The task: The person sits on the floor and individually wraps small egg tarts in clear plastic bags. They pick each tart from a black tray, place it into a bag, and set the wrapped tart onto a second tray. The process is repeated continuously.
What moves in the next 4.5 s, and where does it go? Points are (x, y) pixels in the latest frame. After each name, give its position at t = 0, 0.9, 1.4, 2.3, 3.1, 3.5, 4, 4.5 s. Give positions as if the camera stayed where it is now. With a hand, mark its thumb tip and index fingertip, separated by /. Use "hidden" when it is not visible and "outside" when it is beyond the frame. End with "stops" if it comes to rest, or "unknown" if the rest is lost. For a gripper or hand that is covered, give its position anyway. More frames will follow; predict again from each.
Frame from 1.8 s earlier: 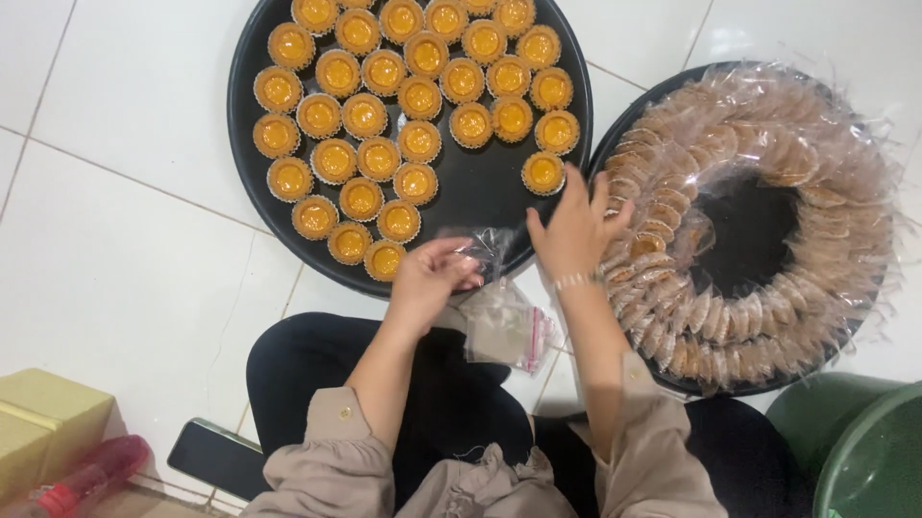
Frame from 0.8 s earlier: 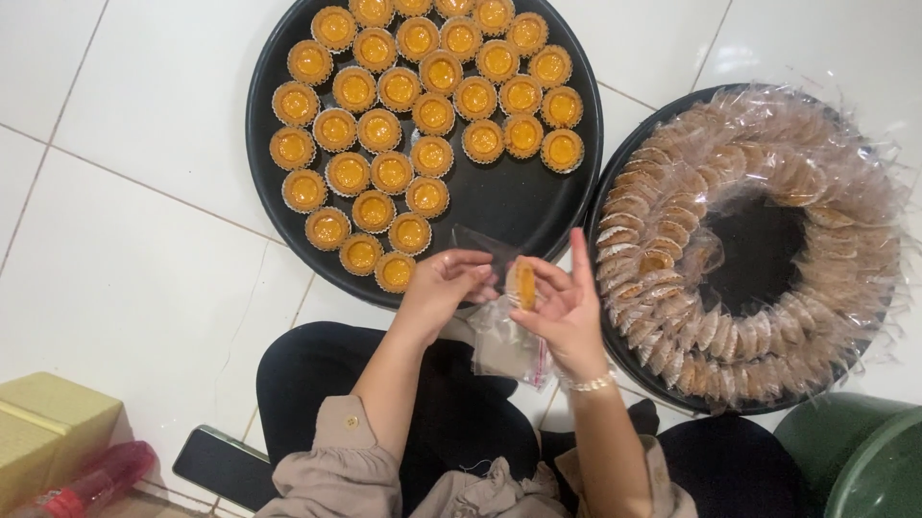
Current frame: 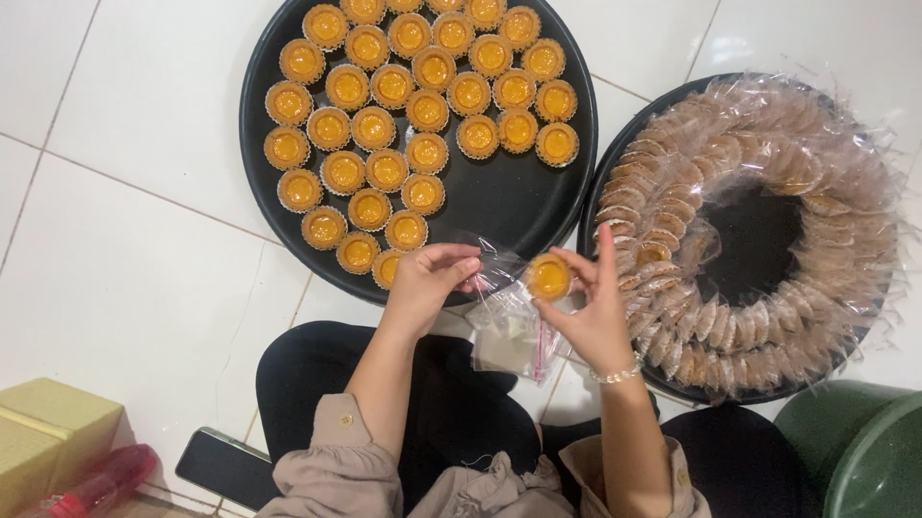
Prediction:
small egg tart: (547, 278) (490, 293) (735, 269) (700, 256) stops
small clear plastic bag: (493, 269) (506, 294) (737, 265) (697, 255) stops
small clear plastic bag: hidden hidden hidden (514, 324) (485, 262) (478, 254) (475, 248) (505, 304)
left hand: (480, 263)/(478, 247) (506, 322)/(509, 260) (506, 283)/(504, 252) (523, 321)/(524, 309) (469, 266)/(468, 254) (464, 256)/(464, 244) (459, 250)/(459, 239) (500, 311)/(492, 269)
right hand: (536, 309)/(610, 224) (543, 322)/(561, 275) (734, 266)/(733, 280) (570, 330)/(590, 303) (552, 361)/(536, 345) (537, 342)/(536, 335) (540, 345)/(538, 337) (512, 306)/(521, 299)

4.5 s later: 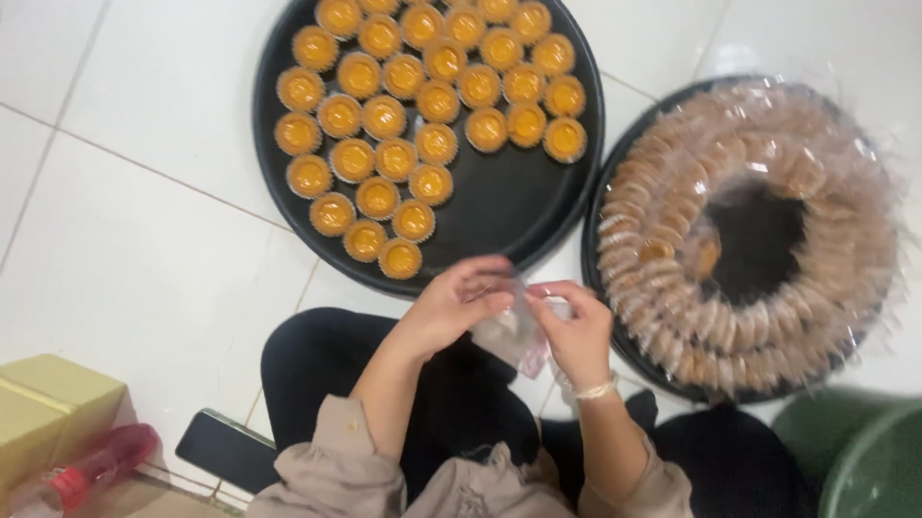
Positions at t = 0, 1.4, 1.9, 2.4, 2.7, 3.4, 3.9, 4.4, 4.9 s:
small egg tart: (486, 129) (482, 259) (480, 269) (740, 271) hidden hidden hidden hidden hidden
small egg tart: (524, 124) (524, 124) (524, 124) (524, 124) (524, 124) (524, 124) (511, 205) (489, 289) (502, 307)
small clear plastic bag: (516, 295) (468, 251) (488, 269) (741, 265) hidden hidden hidden hidden hidden
small clear plastic bag: hidden hidden hidden hidden hidden (508, 278) (480, 250) (495, 289) (513, 309)
left hand: (512, 301)/(504, 261) (465, 256)/(461, 235) (499, 304)/(502, 248) (503, 263)/(489, 228) (485, 242)/(479, 221) (495, 274)/(498, 263) (463, 250)/(462, 229) (499, 290)/(497, 258) (519, 345)/(515, 252)
right hand: (522, 298)/(531, 291) (482, 293)/(530, 190) (540, 301)/(543, 252) (747, 264)/(750, 276) (687, 285)/(697, 274) (543, 237)/(551, 216) (514, 238)/(537, 143) (537, 303)/(557, 224) (525, 332)/(517, 318)

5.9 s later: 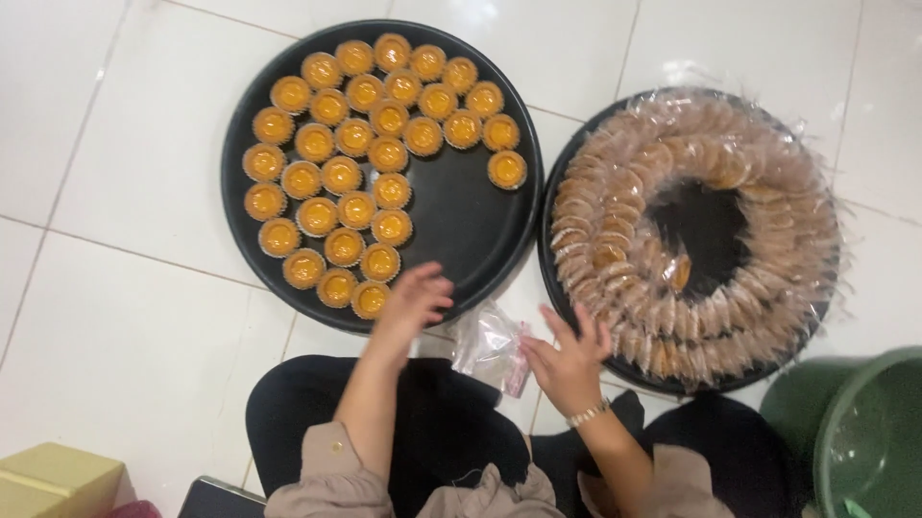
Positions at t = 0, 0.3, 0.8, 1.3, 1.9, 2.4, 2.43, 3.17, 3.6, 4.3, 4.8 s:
small egg tart: (506, 170) (506, 170) (505, 167) (475, 280) (499, 292) (498, 293) (498, 293) (471, 314) (458, 302) (437, 299) (723, 264)
small clear plastic bag: hidden (507, 325) (403, 256) (415, 270) (434, 274) (431, 282) (431, 282) (459, 311) (457, 302) (448, 301) (723, 259)
left hand: (441, 287)/(436, 266) (492, 328)/(496, 325) (390, 259)/(393, 254) (402, 261)/(406, 253) (419, 260)/(421, 255) (420, 264)/(423, 258) (421, 265)/(423, 258) (444, 288)/(446, 277) (452, 301)/(448, 275) (456, 321)/(454, 269) (455, 299)/(447, 257)
right hand: (523, 345)/(526, 342) (515, 333)/(537, 298) (490, 189)/(514, 124) (461, 304)/(504, 229) (482, 315)/(521, 240) (482, 315)/(523, 243) (481, 314)/(524, 243) (468, 342)/(502, 241) (488, 319)/(502, 252) (488, 310)/(488, 275) (735, 264)/(738, 275)

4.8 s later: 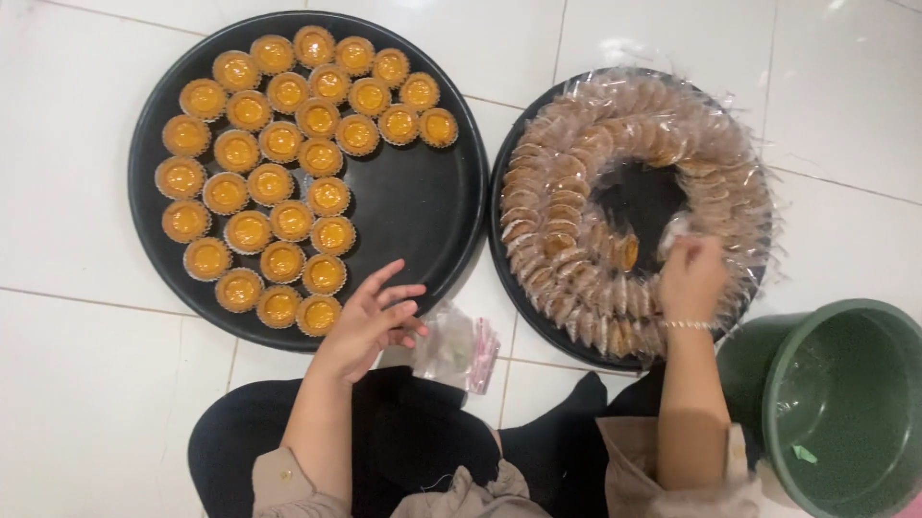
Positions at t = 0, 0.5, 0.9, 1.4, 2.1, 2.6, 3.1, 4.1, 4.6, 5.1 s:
small egg tart: (674, 240) (637, 255) (637, 255) hidden hidden hidden hidden hidden hidden hidden
small egg tart: (324, 275) (324, 275) (324, 275) (324, 275) (318, 274) (353, 280) (357, 269) (355, 294) (340, 304) (685, 224)
small clear plastic bag: (674, 236) (634, 254) (634, 254) hidden hidden hidden hidden hidden hidden hidden
small clear plastic bag: hidden hidden (460, 324) (280, 299) (305, 290) (329, 292) (335, 269) (373, 292) (364, 301) (687, 223)
small clear plastic bag: hidden hidden (480, 320) (401, 230) (418, 235) stops
left hand: (414, 309)/(401, 263) (393, 287)/(388, 264) (464, 338)/(447, 315) (273, 284)/(260, 277) (296, 284)/(295, 273) (320, 284)/(318, 267) (309, 274)/(299, 257) (358, 300)/(355, 273) (352, 304)/(358, 265) (379, 294)/(361, 248)
right hand: (685, 239)/(688, 249) (480, 349)/(480, 327) (482, 338)/(485, 333) (422, 242)/(428, 208) (356, 301)/(334, 223) (382, 303)/(366, 234) (372, 297)/(374, 217) (387, 317)/(392, 222) (418, 272)/(412, 265) (698, 232)/(703, 247)

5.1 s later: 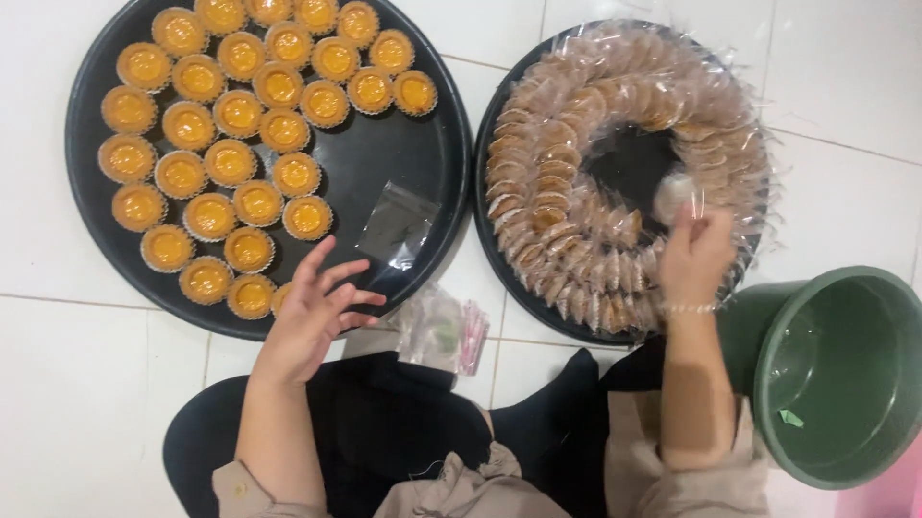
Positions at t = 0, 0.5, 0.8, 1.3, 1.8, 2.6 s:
small egg tart: (677, 199) (634, 224) stops
small egg tart: (307, 217) (307, 217) (307, 217) (307, 217) (359, 264) (318, 286)
small clear plastic bag: (678, 197) (631, 224) stops
small clear plastic bag: (398, 226) (398, 226) (388, 237) (304, 260) (309, 273) (327, 284)
left hand: (352, 290)/(332, 239) (315, 261)/(319, 247) (300, 263)/(298, 250) (263, 266)/(261, 252) (299, 272)/(294, 257) (345, 313)/(315, 230)
right hand: (690, 207)/(695, 223) (509, 244)/(510, 239) (402, 221)/(402, 213) (341, 238)/(345, 197) (363, 303)/(382, 181) (401, 285)/(407, 250)

